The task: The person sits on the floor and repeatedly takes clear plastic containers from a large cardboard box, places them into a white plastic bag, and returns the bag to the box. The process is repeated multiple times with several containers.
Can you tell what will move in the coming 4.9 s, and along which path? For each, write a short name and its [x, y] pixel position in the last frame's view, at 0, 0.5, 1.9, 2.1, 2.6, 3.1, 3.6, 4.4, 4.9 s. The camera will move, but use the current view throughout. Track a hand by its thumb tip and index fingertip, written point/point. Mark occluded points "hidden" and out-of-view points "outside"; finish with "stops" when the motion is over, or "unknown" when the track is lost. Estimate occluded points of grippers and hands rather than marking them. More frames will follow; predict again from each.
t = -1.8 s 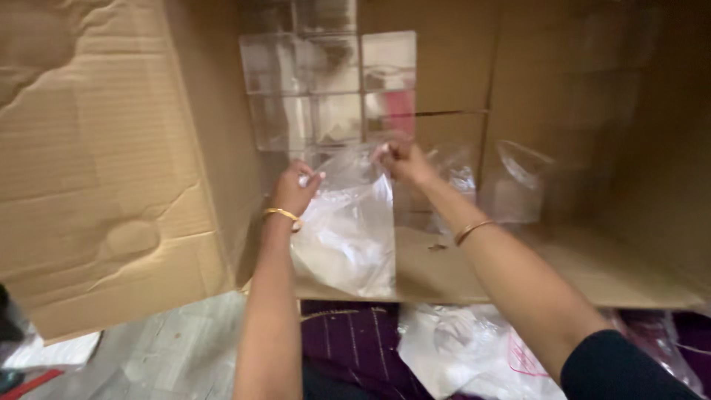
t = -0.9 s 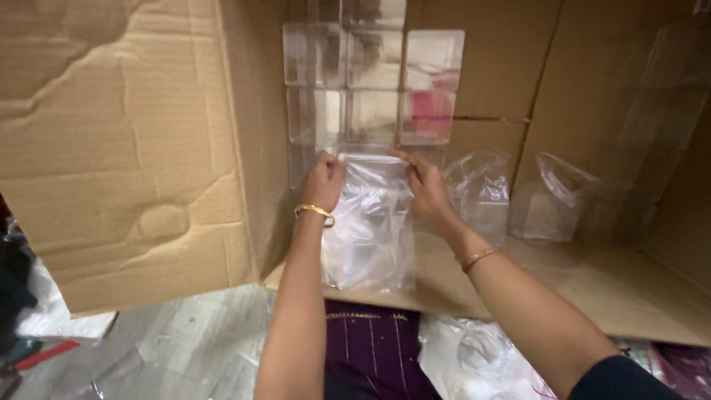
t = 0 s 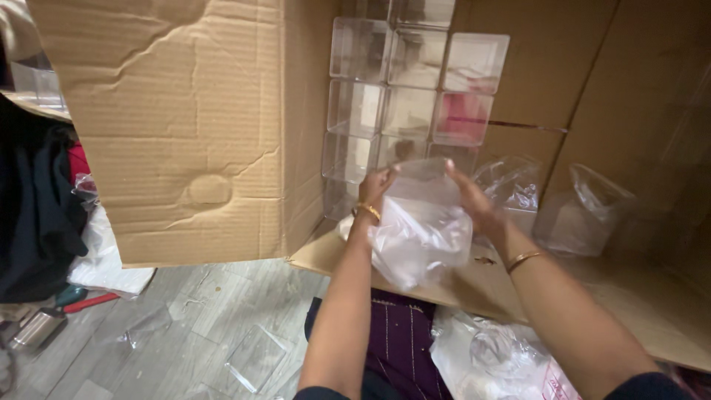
bunch of white plastic bags: [411, 244] [406, 258] [406, 258] [403, 234] [404, 236] [388, 217] [377, 224] [420, 213] [474, 202]
clear plastic container: [424, 189] [517, 247] [550, 233] [550, 233] [550, 233] [550, 233] [550, 233] hidden hidden
clear plastic container: hidden [407, 198] [407, 198] [405, 198] [410, 200] [387, 161] [385, 187] [509, 251] [584, 263]
left hand: [403, 162]/[399, 164] [397, 178]/[403, 174] [395, 208]/[389, 210] [377, 193]/[373, 182] [380, 175]/[378, 164] [354, 153]/[353, 129] [347, 167]/[357, 166] [459, 154]/[458, 137] [462, 121]/[471, 132]
right hand: [443, 162]/[431, 170] [507, 212]/[507, 190] [436, 182]/[433, 175] [434, 170]/[423, 174] [434, 179]/[426, 169] [413, 134]/[411, 111] [398, 175]/[398, 180] [521, 203]/[503, 187] [496, 166]/[490, 152]

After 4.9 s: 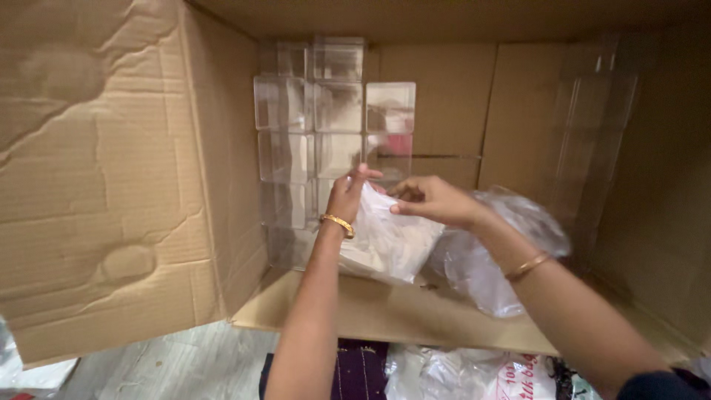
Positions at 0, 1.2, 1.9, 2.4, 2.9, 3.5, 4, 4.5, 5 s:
bunch of white plastic bags: [389, 239] [391, 202] [381, 148] [392, 186] [396, 202] [383, 220] [387, 201] [393, 205] [358, 211]
clear plastic container: [390, 108] [390, 108] [394, 101] [401, 139] [425, 145] [450, 249] [445, 244] stops
left hand: [366, 168]/[379, 175] [359, 144]/[361, 156] [369, 91]/[364, 68] [369, 111]/[375, 113] [396, 123]/[397, 125] [419, 172]/[419, 161] [393, 140]/[400, 138] [391, 147]/[394, 159] [369, 145]/[360, 133]
right hand: [399, 205]/[396, 192] [455, 120]/[452, 131] [422, 87]/[414, 69] [421, 109]/[416, 103] [458, 117]/[444, 119] [448, 239]/[445, 232] [419, 168]/[419, 169] [426, 140]/[420, 144] [425, 122]/[419, 121]

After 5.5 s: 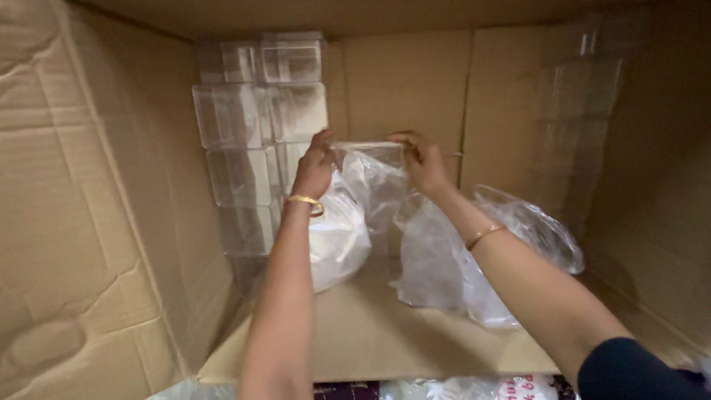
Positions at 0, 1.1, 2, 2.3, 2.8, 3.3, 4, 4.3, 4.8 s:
bunch of white plastic bags: [338, 233] [349, 261] [343, 258] [351, 256] [367, 246] [350, 249] [366, 264] [356, 279] [328, 249]
clear plastic container: [369, 169] [395, 284] [444, 294] [444, 294] [444, 294] [444, 294] [444, 294] [444, 294] hidden
clear plastic container: hidden hidden [375, 216] [375, 216] [375, 216] [375, 216] [369, 216] [372, 234] [441, 324]
left hand: [331, 147]/[331, 129] [387, 177]/[382, 169] [341, 202]/[342, 195] [355, 193]/[351, 192] [362, 181]/[364, 196] [340, 184]/[336, 177] [337, 196]/[345, 195] [332, 217]/[337, 212] [407, 185]/[401, 187]
right hand: [401, 143]/[387, 129] [395, 237]/[401, 236] [378, 216]/[373, 214] [390, 200]/[389, 194] [402, 163]/[394, 168] [388, 167]/[387, 164] [395, 182]/[389, 178] [383, 196]/[376, 177] [431, 247]/[410, 237]

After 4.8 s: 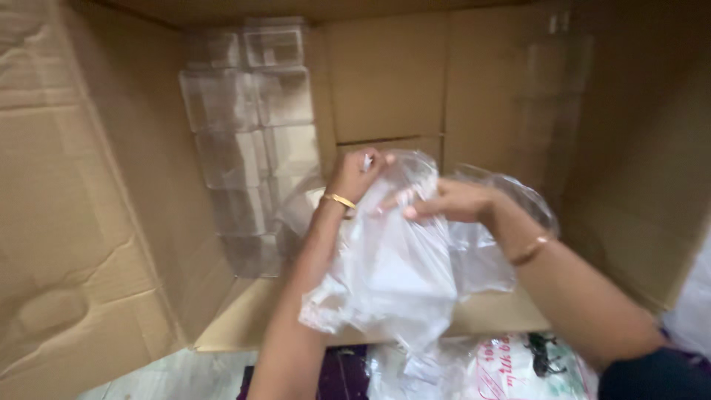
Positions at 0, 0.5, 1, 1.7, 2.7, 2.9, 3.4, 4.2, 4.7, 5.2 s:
bunch of white plastic bags: [313, 222] [350, 243] [346, 237] [348, 260] [329, 260] [336, 258] [418, 270] [427, 278] [381, 273] [384, 276]
clear plastic container: [405, 272] [466, 293] [458, 290] [468, 281] [491, 344] outside outside hidden hidden hidden
bunch of bagged clear containers: [489, 239] [454, 251] [450, 259] [448, 257] [452, 260] [494, 269] outside hidden hidden hidden
left hand: [386, 160]/[381, 163] [428, 205]/[436, 169] [423, 191]/[429, 182] [400, 200]/[393, 173] [379, 240]/[378, 225] [402, 239]/[402, 225] [483, 271]/[487, 260] [489, 272]/[500, 263] [440, 256]/[442, 251] [441, 256]/[443, 251]
right hand: [402, 211]/[386, 205] [456, 225]/[460, 167] [440, 230]/[437, 201] [447, 229]/[441, 212] [485, 226]/[484, 210] [574, 251]/[569, 222] outside outside [532, 289]/[524, 273] [535, 289]/[530, 271]

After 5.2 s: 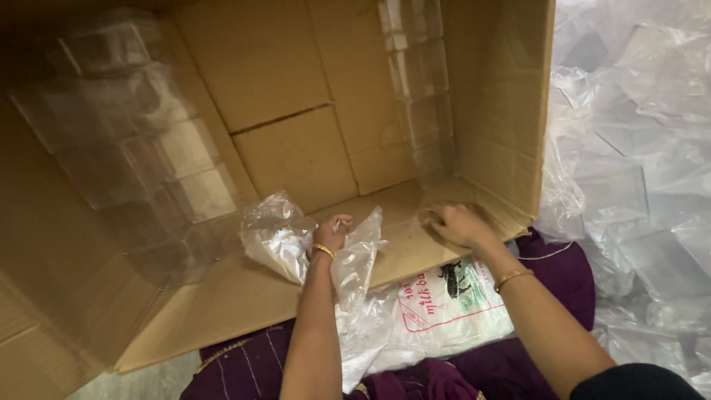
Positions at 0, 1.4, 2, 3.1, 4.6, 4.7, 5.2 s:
bunch of white plastic bags: [300, 247] [206, 133] [250, 136] [179, 146] [101, 386] outside outside
clear plastic container: [111, 42] [131, 41] [230, 46] [276, 232] stops
left hand: [349, 215]/[351, 211] [159, 45]/[73, 28] [252, 59]/[194, 18] [101, 65]/[16, 12] [180, 386]/[186, 359] outside outside
right hand: [429, 221]/[425, 207] [388, 218]/[385, 206] [384, 217]/[386, 204] [384, 207]/[366, 171] [289, 207]/[286, 192] [320, 181]/[307, 154] [405, 188]/[380, 166]

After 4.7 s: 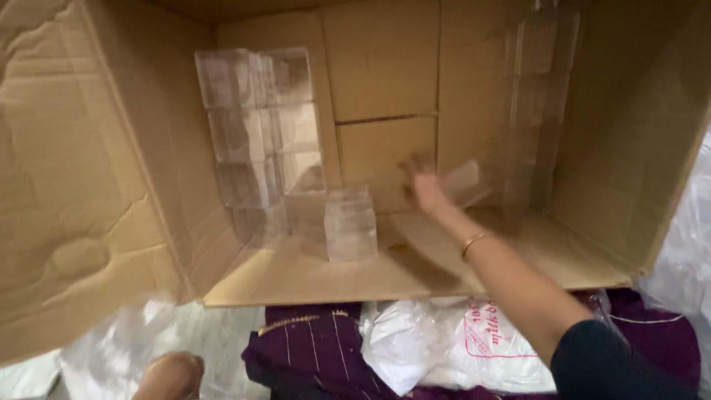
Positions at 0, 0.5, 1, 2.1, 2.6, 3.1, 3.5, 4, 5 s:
bunch of white plastic bags: [139, 353] outside outside outside outside [371, 326] [387, 334] outside outside
clear plastic lid: hidden hidden hidden outside [252, 350] [363, 245] [372, 237] [361, 283] [360, 341]
clear plastic lid: hidden hidden hidden [401, 250] [389, 262] [423, 237] [407, 245] [393, 276] [397, 337]
left hand: [204, 379]/[209, 355] [233, 398]/[230, 370] [264, 371]/[271, 365] outside [233, 349]/[223, 337] [349, 225]/[328, 254] [345, 230]/[372, 240] [338, 283]/[367, 268] [334, 325]/[361, 302]
right hand: [399, 184]/[395, 155] [480, 212]/[458, 184] [455, 209]/[448, 192] [421, 258]/[407, 238] [403, 281]/[377, 258] [425, 230]/[423, 210] [416, 252]/[419, 216] [399, 318]/[404, 284] outside/[379, 293]

